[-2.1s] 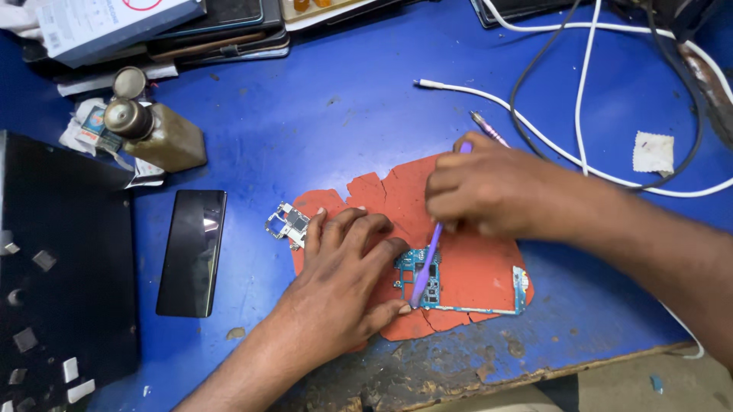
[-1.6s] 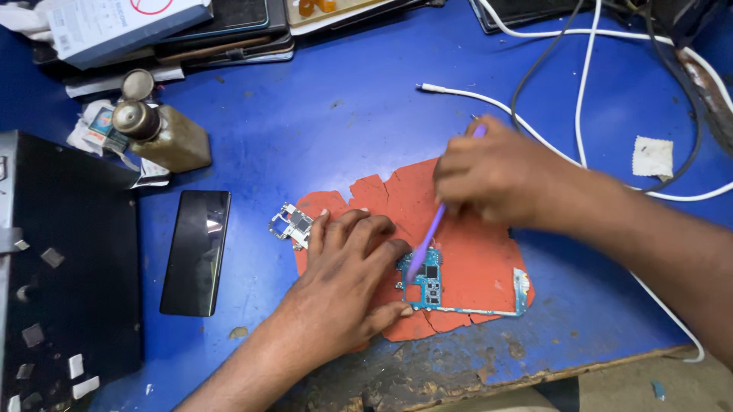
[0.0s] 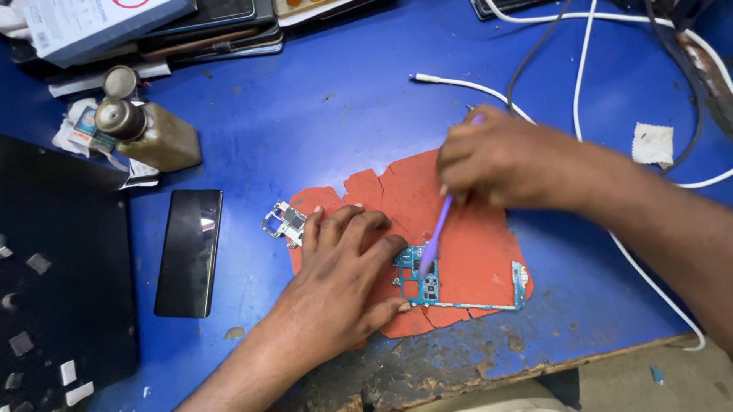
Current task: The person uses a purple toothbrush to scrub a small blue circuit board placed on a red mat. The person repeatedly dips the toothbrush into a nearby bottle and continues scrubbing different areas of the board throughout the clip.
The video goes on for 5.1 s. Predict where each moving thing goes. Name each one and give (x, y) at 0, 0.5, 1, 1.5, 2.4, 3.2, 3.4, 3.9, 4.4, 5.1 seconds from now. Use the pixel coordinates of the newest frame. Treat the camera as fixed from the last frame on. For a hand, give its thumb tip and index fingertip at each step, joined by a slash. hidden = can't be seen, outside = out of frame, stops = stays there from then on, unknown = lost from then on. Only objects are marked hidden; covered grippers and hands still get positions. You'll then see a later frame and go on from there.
purple toothbrush: (441, 221) (436, 259) (450, 223) (434, 255) (440, 224) (425, 230) (425, 227) (434, 213) (433, 218) (431, 229)
small blue circuit board: (421, 275) (420, 273) (421, 273) (420, 273) (406, 260) stops
left hand: (400, 311)/(398, 244) (401, 310)/(400, 242) (403, 309)/(400, 243) (401, 311)/(401, 243) (400, 297)/(374, 238) stops
right hand: (471, 209)/(458, 206) (482, 225)/(458, 214) (483, 212)/(457, 209) (475, 219)/(465, 218) (495, 203)/(445, 208) (501, 213)/(455, 211) (493, 217)/(455, 209) (486, 215)/(451, 202) (491, 223)/(456, 208) (503, 224)/(466, 212)

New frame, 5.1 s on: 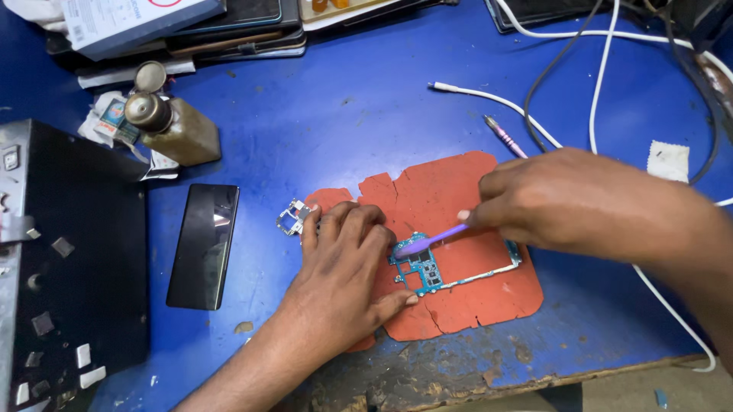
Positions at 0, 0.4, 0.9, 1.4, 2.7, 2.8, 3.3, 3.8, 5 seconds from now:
purple toothbrush: (442, 236) (441, 249) (441, 251) (463, 241) (452, 271) (469, 238) (452, 224) (441, 222) (446, 234)
left hand: (409, 302)/(388, 242) (411, 302)/(388, 242) (413, 301)/(389, 243) (411, 303)/(390, 238) (397, 286)/(388, 241) (395, 286)/(388, 240) (395, 283)/(392, 238) (408, 301)/(399, 239) (404, 300)/(405, 238)
right hand: (515, 234)/(478, 220) (508, 240)/(476, 230) (506, 242)/(477, 234) (516, 243)/(481, 232) (505, 263)/(487, 247) (501, 241)/(469, 230) (510, 203)/(479, 202) (471, 205)/(462, 189) (477, 209)/(472, 211)

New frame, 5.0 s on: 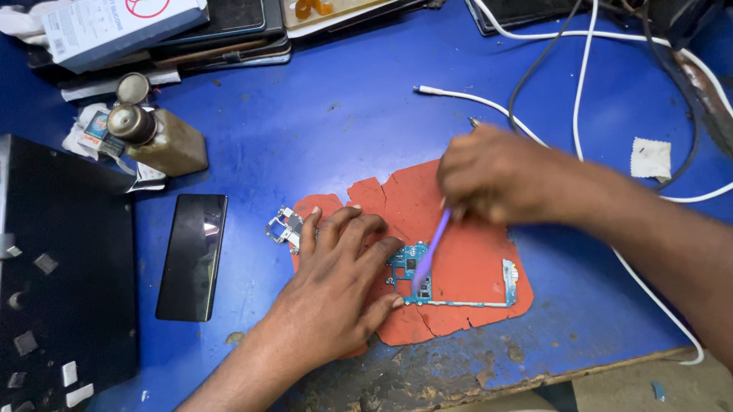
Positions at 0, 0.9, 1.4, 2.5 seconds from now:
purple toothbrush: (436, 237) (432, 255) (442, 219) (432, 247)

